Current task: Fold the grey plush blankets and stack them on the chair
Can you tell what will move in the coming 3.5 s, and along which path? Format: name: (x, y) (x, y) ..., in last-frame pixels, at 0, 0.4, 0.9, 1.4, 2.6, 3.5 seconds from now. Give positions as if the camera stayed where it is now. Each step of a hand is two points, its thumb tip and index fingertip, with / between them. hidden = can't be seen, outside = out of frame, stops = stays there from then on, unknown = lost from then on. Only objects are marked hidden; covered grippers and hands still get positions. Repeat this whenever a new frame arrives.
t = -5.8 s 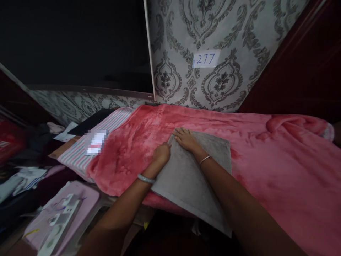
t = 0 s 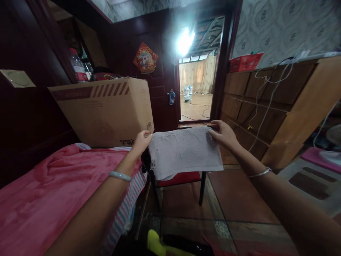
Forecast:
grey folded plush blanket: (185, 151) (183, 152) (182, 151) (184, 158) stops
left hand: (155, 135)/(153, 132) (177, 152)/(171, 133) (176, 152)/(169, 134) (186, 150)/(177, 130) (169, 163)/(175, 148) outside
right hand: (206, 131)/(207, 125) (189, 153)/(185, 130) (188, 152)/(184, 131) (184, 149)/(181, 129) (182, 151)/(181, 132) (139, 184)/(130, 170)

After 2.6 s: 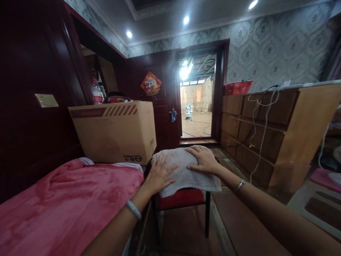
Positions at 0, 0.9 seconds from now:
left hand: (172, 180)/(179, 164) outside
right hand: (185, 168)/(184, 149) (144, 200)/(137, 185)

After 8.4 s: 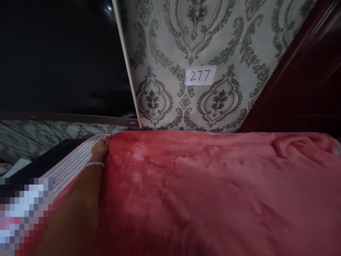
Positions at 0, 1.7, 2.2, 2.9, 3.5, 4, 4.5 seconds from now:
pink plush blanket: hidden (239, 231) (229, 237) (220, 191) (210, 182) (223, 186) (244, 194)

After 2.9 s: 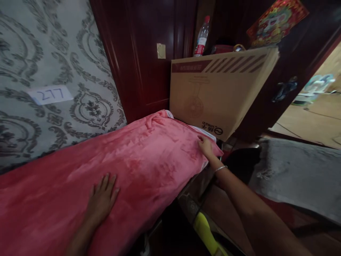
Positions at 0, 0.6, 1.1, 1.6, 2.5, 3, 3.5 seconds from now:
pink plush blanket: (117, 178) (117, 176) (118, 173) (119, 170) (116, 174) (115, 176) (118, 173)
left hand: (114, 187)/(113, 175) (116, 190)/(114, 177) (120, 193)/(118, 179) stops
right hand: (199, 141)/(196, 135) (206, 135)/(205, 136) unknown

